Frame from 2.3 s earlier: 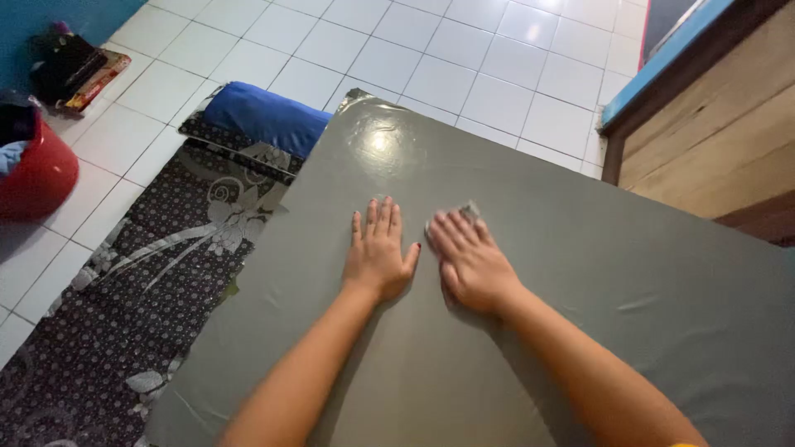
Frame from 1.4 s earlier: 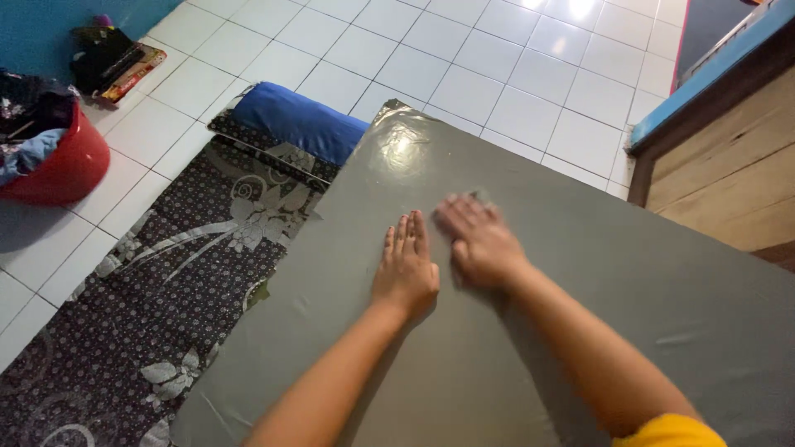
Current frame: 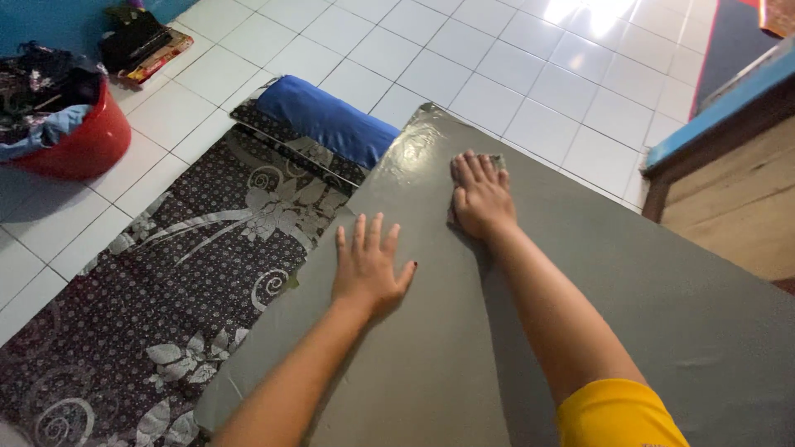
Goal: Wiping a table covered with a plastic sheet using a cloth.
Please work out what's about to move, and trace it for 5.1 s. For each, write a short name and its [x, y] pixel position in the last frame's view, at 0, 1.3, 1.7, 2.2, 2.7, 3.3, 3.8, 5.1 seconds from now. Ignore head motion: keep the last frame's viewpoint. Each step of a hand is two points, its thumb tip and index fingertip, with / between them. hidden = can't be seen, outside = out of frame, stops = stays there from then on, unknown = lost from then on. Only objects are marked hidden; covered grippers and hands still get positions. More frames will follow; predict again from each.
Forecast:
small gray-pink wiping cloth: [479, 186] [415, 193] [483, 177] [469, 232] [493, 175] [559, 216] [482, 249] [553, 269]
left hand: [408, 265]/[390, 223] [400, 260]/[373, 215] [402, 260]/[381, 219] [402, 259]/[381, 218] [400, 257]/[380, 216] [402, 252]/[380, 214] [392, 235]/[376, 200] [515, 302]/[506, 260]
right hand: [460, 192]/[462, 157] [410, 203]/[393, 172] [471, 187]/[455, 158] [461, 254]/[445, 214] [478, 182]/[479, 146] [538, 218]/[542, 183] [466, 265]/[462, 228] [531, 280]/[536, 246]

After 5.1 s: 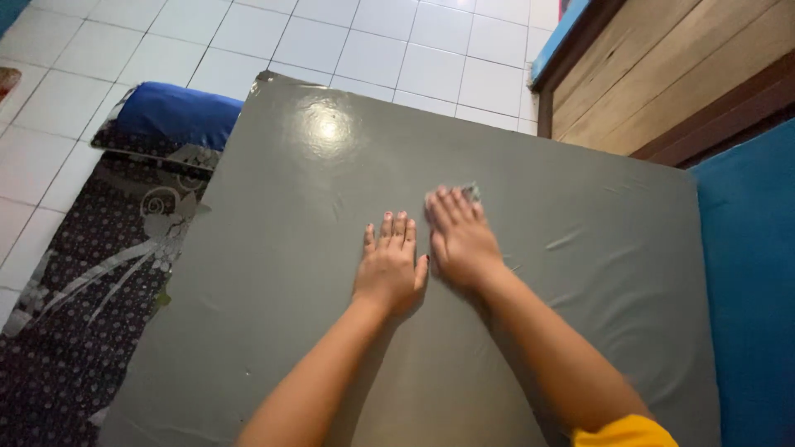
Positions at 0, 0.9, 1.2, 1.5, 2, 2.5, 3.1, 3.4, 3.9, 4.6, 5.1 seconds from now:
small gray-pink wiping cloth: [456, 215] [494, 221] [532, 165] [510, 202] [571, 226] [591, 161] [599, 191] [609, 159] [623, 193] [641, 247] [647, 321]
left hand: [423, 259]/[406, 220] [424, 257]/[407, 219] [423, 254]/[406, 217] [422, 249]/[406, 212] [491, 276]/[482, 238] [504, 279]/[492, 236] [506, 275]/[493, 231] [508, 275]/[496, 231] [506, 273]/[494, 231] [505, 265]/[492, 227] [514, 322]/[508, 281]
right hand: [438, 232]/[436, 197] [479, 235]/[479, 197] [513, 160]/[524, 128] [493, 209]/[500, 174] [551, 226]/[559, 192] [575, 153]/[590, 125] [580, 192]/[588, 160] [593, 152]/[610, 126] [606, 188]/[621, 159] [620, 242]/[639, 213] [624, 314]/[641, 278]

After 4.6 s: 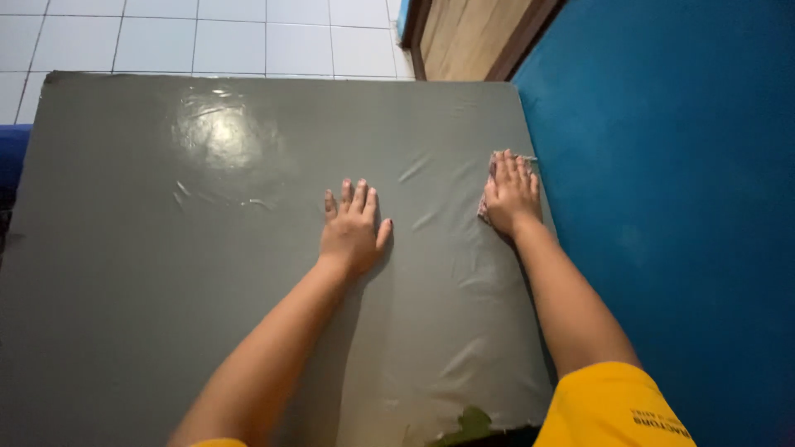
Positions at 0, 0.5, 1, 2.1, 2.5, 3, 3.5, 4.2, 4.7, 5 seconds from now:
small gray-pink wiping cloth: [508, 183] [519, 246] [472, 178] [420, 242] [438, 202] [368, 258] [369, 179] [361, 196] [283, 266] [296, 184]
left hand: [386, 225]/[368, 192] [398, 275]/[387, 238] [399, 274]/[386, 237] [389, 271]/[386, 245] [317, 297]/[305, 265] [315, 297]/[305, 264] [312, 297]/[300, 265] [242, 312]/[232, 282] [219, 300]/[195, 270] [222, 300]/[200, 271]
right hand: [490, 182]/[502, 152] [499, 245]/[509, 210] [456, 182]/[460, 150] [408, 260]/[398, 225] [420, 208]/[419, 173] [361, 278]/[345, 243] [351, 185]/[350, 152] [343, 207]/[336, 170] [285, 288]/[257, 255] [282, 194]/[268, 159]

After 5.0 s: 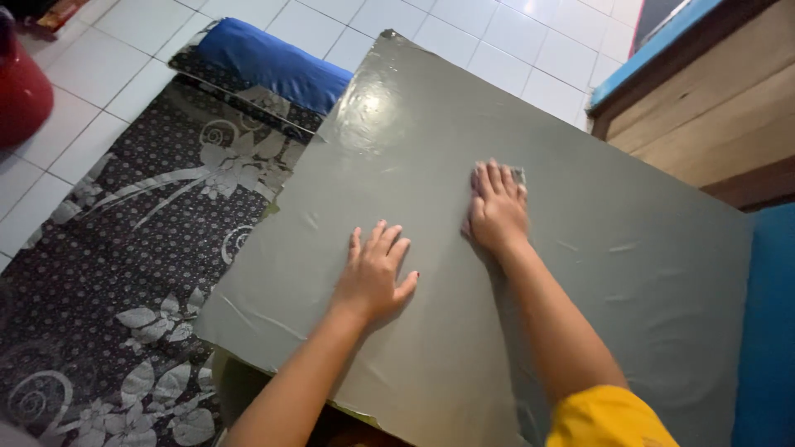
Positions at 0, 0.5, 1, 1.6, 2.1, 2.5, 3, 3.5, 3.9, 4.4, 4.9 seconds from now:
small gray-pink wiping cloth: [497, 197] [466, 243] [427, 211] [451, 173] [382, 183] [367, 171] [381, 131] [355, 229] [365, 240] [339, 180] [314, 207]
left hand: [413, 276]/[402, 242] [409, 275]/[400, 244] [384, 265]/[385, 242] [375, 258]/[362, 228] [375, 256]/[353, 224] [370, 253]/[350, 222] [368, 252]/[347, 216] [378, 254]/[366, 222] [385, 250]/[367, 210] [366, 180]/[346, 140] [341, 214]/[336, 174]
right hand: [479, 201]/[480, 165] [454, 255]/[451, 216] [415, 220]/[410, 182] [437, 181]/[436, 145] [374, 198]/[354, 165] [360, 188]/[343, 153] [363, 139]/[358, 104] [363, 234]/[376, 188] [546, 341]/[551, 311] [582, 353]/[604, 331] [579, 354]/[601, 333]

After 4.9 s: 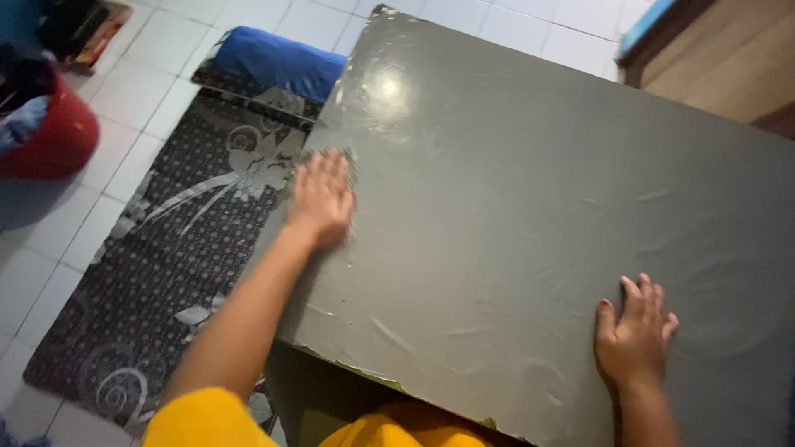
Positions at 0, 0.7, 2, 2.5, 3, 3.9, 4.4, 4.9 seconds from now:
small gray-pink wiping cloth: [323, 189] [419, 228] [527, 291] [554, 257] [579, 245] [646, 234] [670, 318] [697, 273]
left hand: [349, 191]/[339, 154] [434, 242]/[440, 205] [537, 322]/[547, 279] [571, 279]/[578, 236] [601, 268]/[606, 227] [665, 258]/[673, 217] [665, 345]/[696, 313] [711, 295]/[728, 258]
right hand: [605, 301]/[629, 279] [598, 300]/[618, 277] [600, 297]/[620, 271] [599, 297]/[620, 270] [618, 300]/[639, 272] [709, 359]/[720, 339] [718, 358]/[731, 339] [712, 357]/[729, 336]

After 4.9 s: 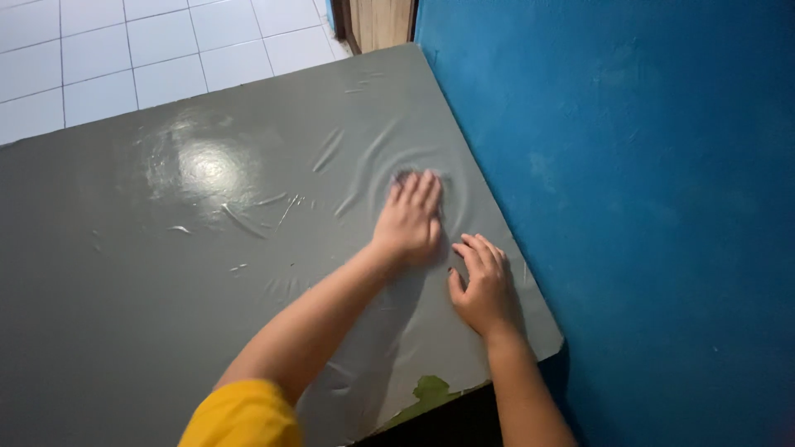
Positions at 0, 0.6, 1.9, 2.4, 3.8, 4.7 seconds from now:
small gray-pink wiping cloth: [416, 206] [464, 195] [380, 317] [365, 277] [235, 293] [172, 339]
left hand: [433, 217]/[430, 180] [481, 211]/[482, 172] [398, 344]/[396, 298] [387, 294]/[378, 255] [259, 300]/[243, 263] [200, 343]/[177, 306]
right hand: [455, 269]/[458, 244] [498, 264]/[507, 237] [466, 259]/[463, 247] [466, 264]/[465, 248] [343, 320]/[342, 300] [241, 364]/[224, 345]

